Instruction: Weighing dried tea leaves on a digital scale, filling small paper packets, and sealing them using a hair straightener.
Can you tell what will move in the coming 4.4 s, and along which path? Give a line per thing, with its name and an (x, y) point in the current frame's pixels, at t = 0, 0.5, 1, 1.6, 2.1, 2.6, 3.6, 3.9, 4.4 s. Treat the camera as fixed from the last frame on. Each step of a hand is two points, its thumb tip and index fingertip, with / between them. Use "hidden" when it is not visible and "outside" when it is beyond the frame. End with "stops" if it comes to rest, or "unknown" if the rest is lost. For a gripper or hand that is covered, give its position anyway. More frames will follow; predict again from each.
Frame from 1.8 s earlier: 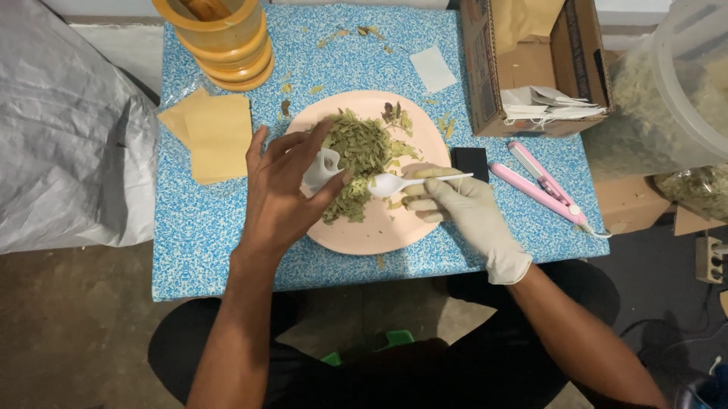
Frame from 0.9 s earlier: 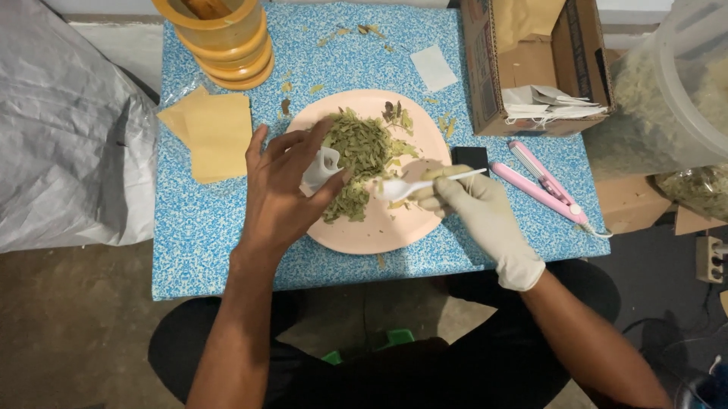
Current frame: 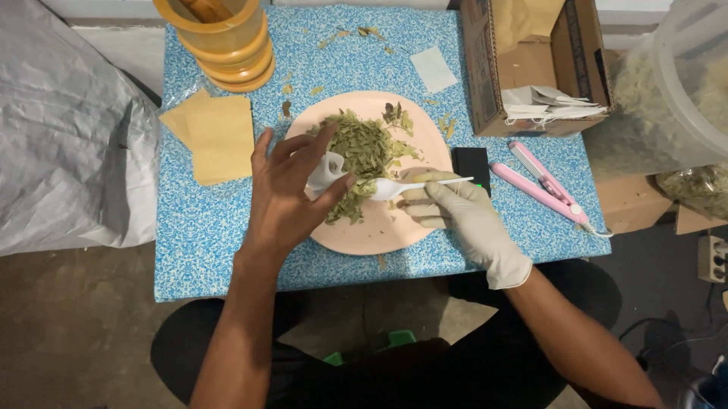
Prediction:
white plastic spoon: (413, 185) (424, 182) (418, 188) (412, 188) (435, 164) (401, 166) (408, 191) (405, 192) (402, 196)
white paper tea bag: (326, 173) (329, 175) (328, 174) (326, 172) (339, 180) (343, 186) (326, 171) stops
left hand: (353, 177)/(332, 126) (353, 181)/(335, 131) (354, 179)/(335, 130) (351, 177)/(334, 127) (360, 183)/(347, 136) (366, 188)/(353, 140) (350, 177)/(335, 123) stops
right hand: (425, 183)/(414, 179) (436, 182)/(424, 178) (429, 185)/(418, 185) (424, 184)/(415, 182) (450, 162)/(436, 156) (414, 167)/(395, 158) (419, 191)/(409, 185) (416, 195)/(410, 188) (415, 199)/(407, 191)

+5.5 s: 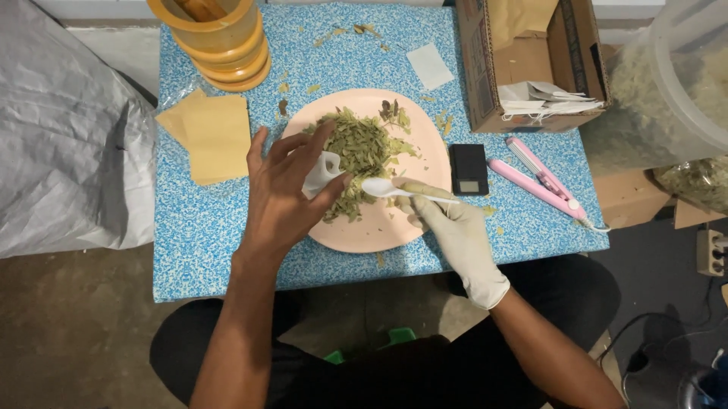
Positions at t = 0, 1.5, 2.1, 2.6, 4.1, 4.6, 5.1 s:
white plastic spoon: (404, 192) (426, 190) (440, 135) (430, 105) (396, 176) (416, 163) (404, 159)
white paper tea bag: (323, 172) (324, 172) (321, 174) (323, 174) (323, 174) (330, 176) (339, 182)
left hand: (349, 176)/(331, 124) (349, 177)/(330, 126) (349, 178)/(329, 125) (348, 178)/(332, 127) (350, 179)/(332, 129) (350, 181)/(337, 130) (365, 185)/(346, 129)
right hand: (414, 195)/(406, 184) (441, 187)/(428, 185) (455, 136)/(445, 127) (441, 112)/(427, 94) (407, 173)/(394, 175) (435, 160)/(418, 156) (421, 159)/(406, 152)

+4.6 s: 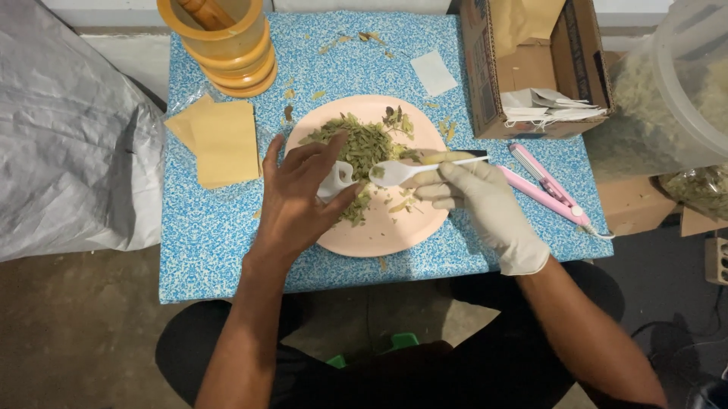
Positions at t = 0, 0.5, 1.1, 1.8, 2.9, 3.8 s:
white plastic spoon: (421, 168) (409, 164) (388, 177) (419, 190) (421, 174) (415, 168)
white paper tea bag: (336, 180) (344, 186) (355, 186) (328, 175) (335, 183) (350, 193)
left hand: (355, 185)/(343, 135) (370, 189)/(352, 134) (357, 191)/(353, 136) (318, 168)/(317, 154) (337, 200)/(337, 180) (365, 212)/(364, 170)
right hand: (439, 165)/(422, 160) (426, 164)/(411, 157) (400, 180)/(376, 167) (432, 182)/(419, 182) (435, 170)/(424, 167) (430, 164)/(416, 158)

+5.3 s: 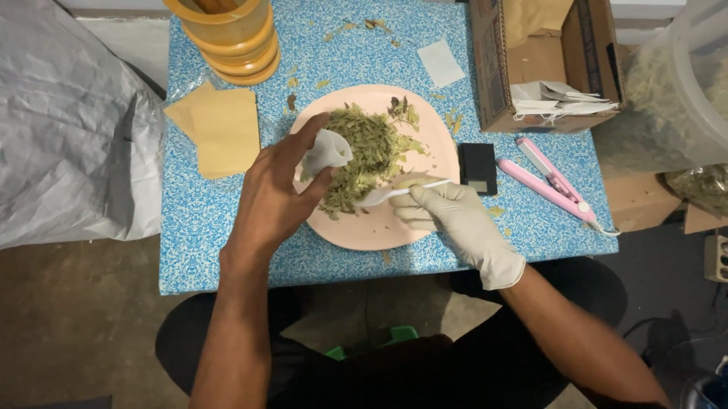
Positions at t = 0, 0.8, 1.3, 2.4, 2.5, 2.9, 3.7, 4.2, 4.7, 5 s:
white plastic spoon: (398, 191) (436, 164) (434, 161) (443, 156) (435, 172) (412, 175) (438, 165) (445, 154) (431, 161) (432, 159)
white paper tea bag: (326, 152) (348, 167) (355, 172) (341, 156) (336, 153) (337, 152) (348, 164) (363, 174) stops
left hand: (329, 176)/(325, 116) (350, 184)/(350, 134) (360, 190)/(360, 142) (348, 173)/(340, 121) (342, 171)/(335, 114) (342, 172)/(332, 115) (352, 180)/(346, 124) (372, 190)/(366, 136) stops
right hand: (406, 191)/(400, 190) (450, 163)/(437, 155) (446, 162)/(430, 157) (464, 154)/(449, 150) (452, 169)/(437, 166) (420, 174)/(408, 171) (450, 161)/(437, 156) (458, 151)/(441, 146) (440, 163)/(425, 156) (443, 160)/(428, 153)

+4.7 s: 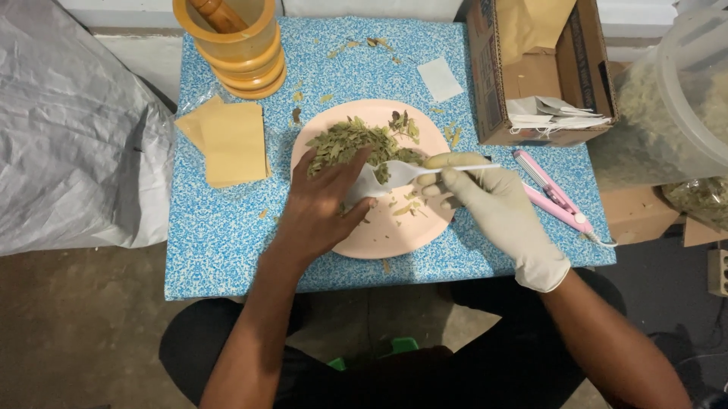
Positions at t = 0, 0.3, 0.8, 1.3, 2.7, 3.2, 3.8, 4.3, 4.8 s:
white plastic spoon: (430, 170) (431, 169) (432, 170) (427, 175) (425, 185) (409, 193) stops
white paper tea bag: (364, 185) (364, 184) (365, 184) (365, 184) (343, 156) stops
left hand: (376, 201)/(370, 149) (375, 199)/(371, 148) (376, 200)/(372, 149) (375, 199)/(372, 148) (350, 169)/(330, 117) stops
right hand: (439, 173)/(425, 166) (442, 170)/(428, 163) (445, 173)/(431, 166) (440, 178)/(428, 165) (438, 198)/(422, 185) (416, 206)/(402, 197) (520, 189)/(500, 183) (510, 207)/(492, 195) (510, 204)/(490, 197)

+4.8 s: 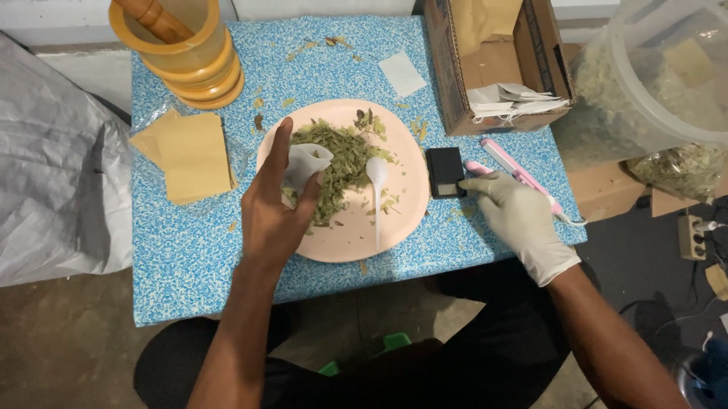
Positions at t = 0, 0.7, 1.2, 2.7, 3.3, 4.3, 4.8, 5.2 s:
white paper tea bag: (307, 162) (309, 162) (345, 175) (355, 168) (458, 158) (452, 159) stops
left hand: (317, 177)/(286, 122) (317, 181)/(287, 125) (353, 190)/(321, 128) (336, 176)/(341, 174) (307, 161)/(307, 129) (308, 163)/(313, 142) (298, 161)/(307, 137) (298, 161)/(309, 139)
right hand: (480, 193)/(461, 188) (500, 185)/(518, 151) (400, 188)/(400, 149) (366, 160)/(367, 141) (472, 146)/(475, 144) (483, 102)/(463, 96) (503, 126)/(495, 128) (508, 138)/(502, 146)

